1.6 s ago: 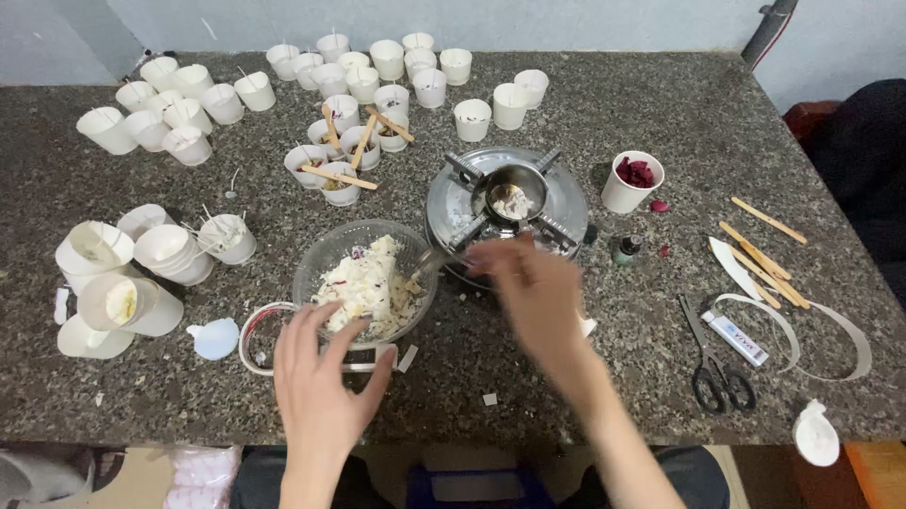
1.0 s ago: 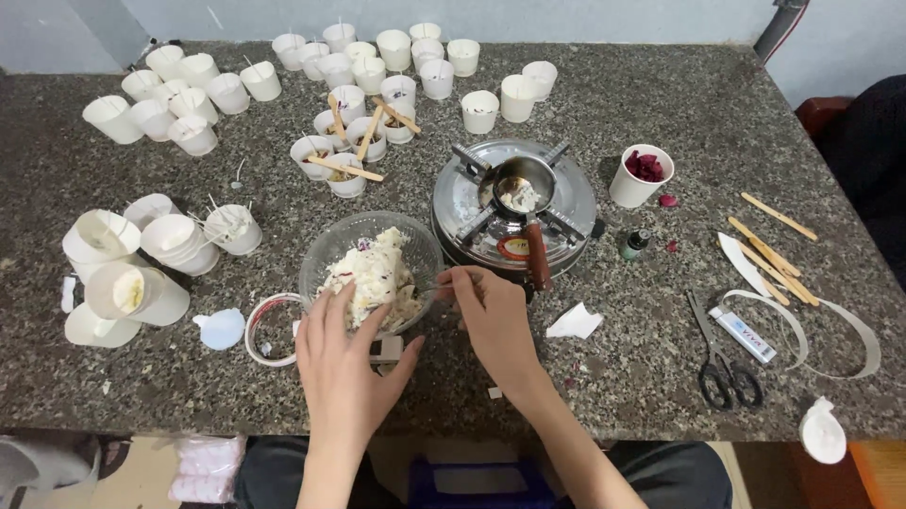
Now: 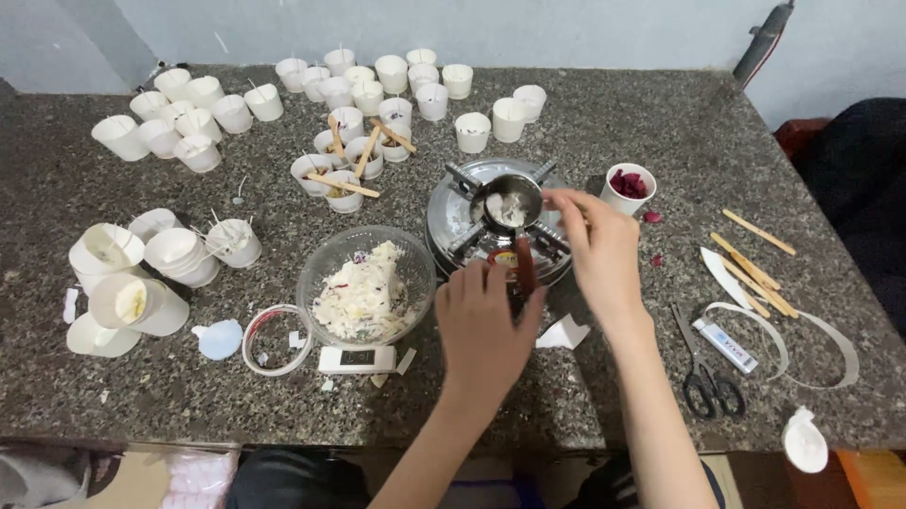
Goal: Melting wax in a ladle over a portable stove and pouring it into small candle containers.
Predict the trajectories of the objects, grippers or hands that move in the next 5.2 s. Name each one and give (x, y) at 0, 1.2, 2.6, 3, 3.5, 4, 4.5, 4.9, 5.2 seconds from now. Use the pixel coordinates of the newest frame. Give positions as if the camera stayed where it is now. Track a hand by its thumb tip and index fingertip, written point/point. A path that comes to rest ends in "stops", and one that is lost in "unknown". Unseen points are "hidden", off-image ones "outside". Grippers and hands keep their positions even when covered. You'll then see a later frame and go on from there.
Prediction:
small steel ladle with wooden handle: (512, 211) (511, 189) (502, 177) (507, 187) (504, 189) (505, 193) (508, 197) (504, 179) (506, 182)
metal spoon: (529, 202) (548, 178) (533, 209) (533, 209) (533, 209) (533, 209) (535, 217) (529, 164) (532, 168)
left hand: (542, 290)/(508, 276) (498, 237)/(474, 234) (486, 235)/(469, 231) (493, 239)/(475, 239) (488, 245)/(472, 242) (491, 247)/(473, 247) (497, 249)/(473, 246) (492, 231)/(469, 228) (494, 230)/(469, 224)
right hand: (558, 198)/(541, 196) (579, 177)/(563, 173) (511, 305)/(522, 304) (542, 263)/(555, 227) (499, 314)/(529, 307) (506, 313)/(530, 308) (540, 241)/(558, 222) (551, 159)/(535, 157) (561, 156)/(548, 159)

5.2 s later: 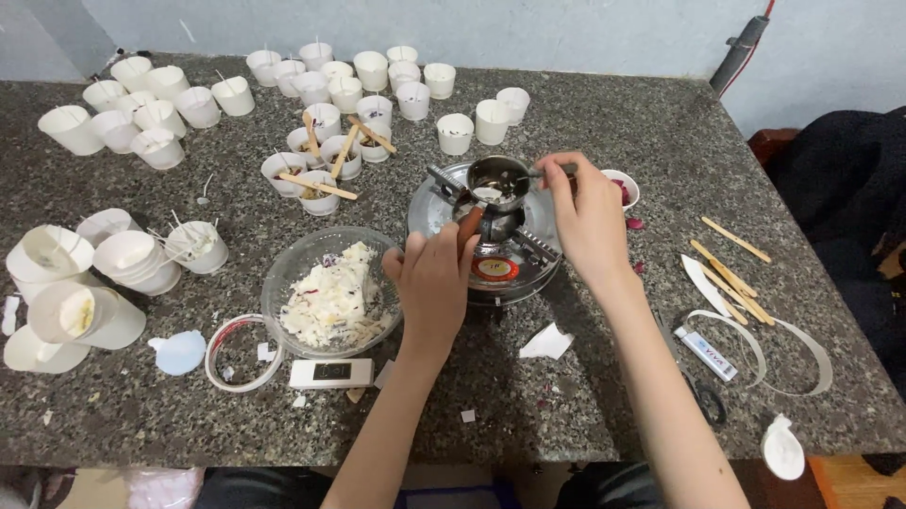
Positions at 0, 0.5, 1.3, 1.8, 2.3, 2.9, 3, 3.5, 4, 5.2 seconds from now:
metal spoon: (524, 178) (524, 185) (524, 170) (520, 193) (526, 195) (524, 192) (514, 201) (506, 196) (518, 193) (519, 181)
right hand: (550, 163)/(537, 167) (561, 162)/(537, 180) (563, 164)/(538, 168) (557, 183)/(532, 194) (562, 182)/(540, 196) (559, 182)/(533, 194) (547, 191)/(523, 202) (531, 190)/(511, 199) (545, 171)/(525, 193) (543, 169)/(528, 177)

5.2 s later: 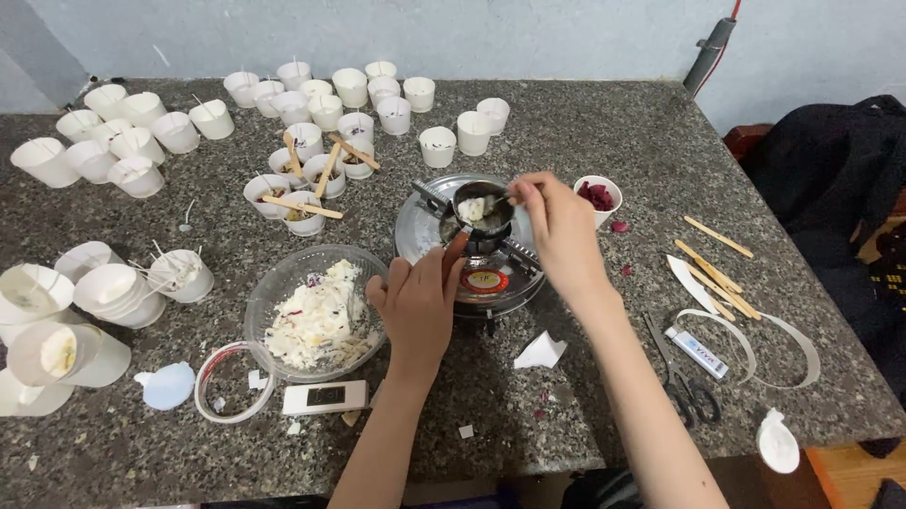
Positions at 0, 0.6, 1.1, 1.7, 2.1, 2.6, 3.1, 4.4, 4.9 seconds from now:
right hand: (525, 183)/(512, 191) (535, 187)/(514, 195) (532, 183)/(513, 197) (539, 180)/(523, 199) (521, 185)/(506, 192) (527, 192)/(506, 198) (541, 182)/(517, 198) (514, 206)/(504, 217) (524, 204)/(513, 218)

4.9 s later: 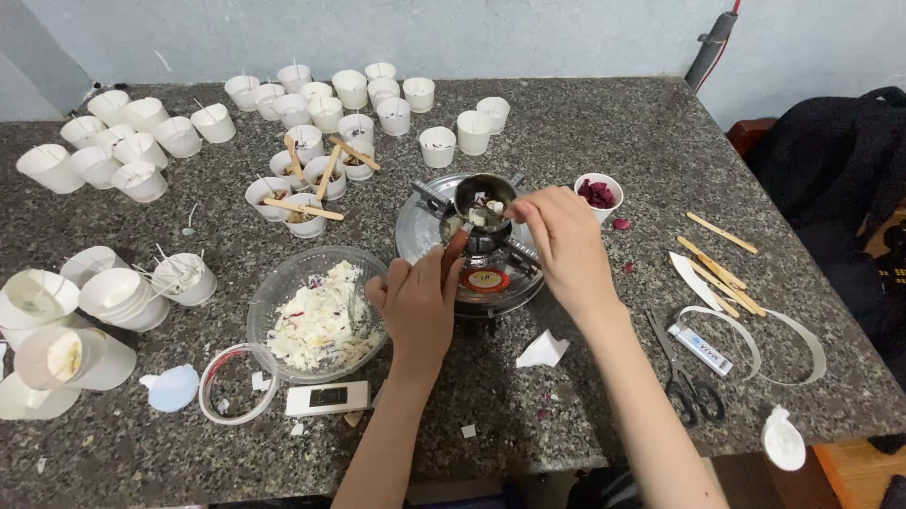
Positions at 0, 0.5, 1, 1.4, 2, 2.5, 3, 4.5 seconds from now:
small steel ladle with wooden handle: (483, 208) (463, 202) (485, 208) (599, 297) (592, 304) stops
metal spoon: (500, 209) (496, 198) (619, 327) stops
long curled white paper strip: (732, 321) (732, 321) (732, 321) (732, 321) (732, 321) (732, 321) (719, 313) (773, 366)
left hand: (461, 261)/(439, 256) (444, 254)/(426, 252) (462, 263)/(445, 267) (576, 386)/(571, 350) (588, 390)/(566, 342) (599, 423)/(573, 370) (567, 424)/(555, 380) (507, 422)/(525, 402)
right hand: (521, 203)/(511, 217) (534, 192)/(509, 191) (539, 279)/(517, 285) (580, 388)/(582, 358) (588, 377)/(591, 347) (622, 418)/(622, 373) (730, 322)/(727, 308) (799, 315)/(809, 290)

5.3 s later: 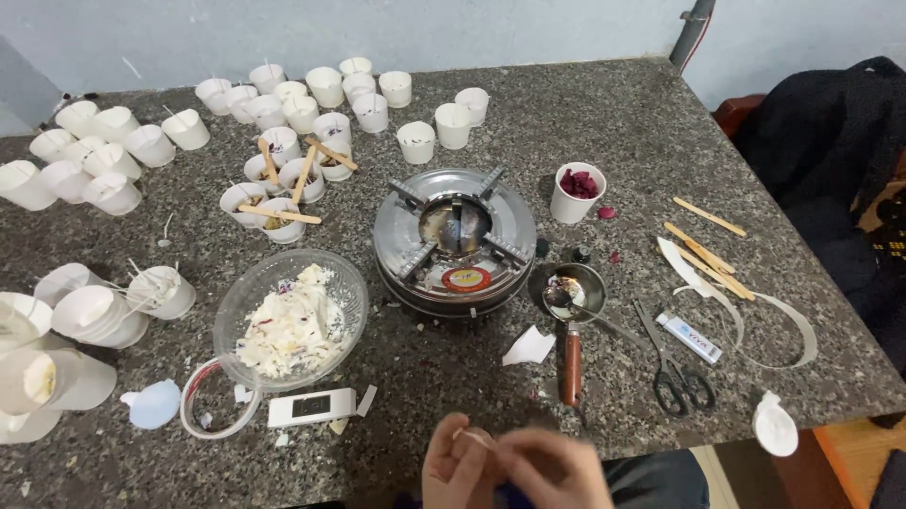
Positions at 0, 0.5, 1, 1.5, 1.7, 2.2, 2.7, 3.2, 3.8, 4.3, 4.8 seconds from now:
short white paper strip piece: (478, 440) (460, 214) (474, 231) (534, 278) (536, 282) (569, 289) (700, 291) (679, 307) stops
left hand: (477, 447)/(464, 421) (417, 405)/(418, 397) (476, 362)/(459, 358) (465, 328)/(448, 323) (465, 328)/(450, 326) (471, 329)/(456, 334) (477, 339)/(447, 347) (565, 380)/(540, 374) (412, 277)/(403, 267) (409, 276)/(403, 272) (415, 290)/(400, 284)
right hand: (499, 457)/(495, 446) (487, 206)/(488, 221) (496, 227)/(510, 242) (559, 284)/(570, 299) (563, 288)/(572, 303) (597, 298)/(604, 304) (716, 286)/(706, 285) (672, 359)/(673, 352) (458, 333)/(476, 335) (464, 333)/(480, 337) (470, 353)/(501, 358)

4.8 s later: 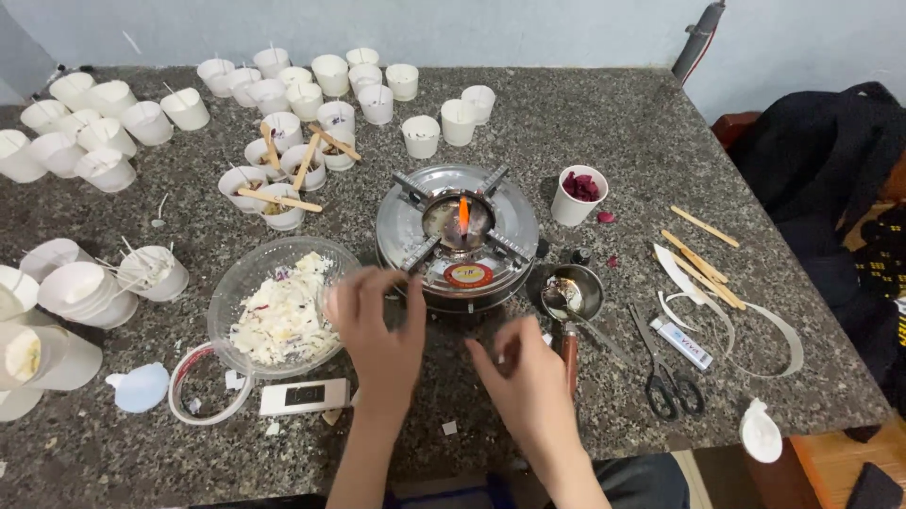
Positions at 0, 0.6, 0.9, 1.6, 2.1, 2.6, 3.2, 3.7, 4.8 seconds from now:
small steel ladle with wooden handle: (571, 301) (571, 296) (581, 294) (446, 182) (464, 193) (466, 206) (461, 202) (469, 204) (473, 205)
metal spoon: (590, 328) (590, 328) (590, 328) (590, 328) (590, 328) (464, 225) (491, 180) (514, 195) (498, 210)
left hand: (420, 281)/(406, 274) (582, 389)/(560, 373) (554, 368)/(541, 372) (433, 239)/(422, 258) (441, 256)/(425, 267) (448, 260)/(428, 271) (443, 258)/(424, 267) (451, 263)/(429, 267) (454, 264)/(432, 266)
right hand: (470, 347)/(500, 353) (633, 430)/(627, 429) (630, 431)/(627, 435) (587, 428)/(583, 425) (491, 354)/(486, 342) (474, 248)/(471, 230) (522, 172)/(500, 170) (561, 172)/(532, 183) (532, 200)/(508, 211)

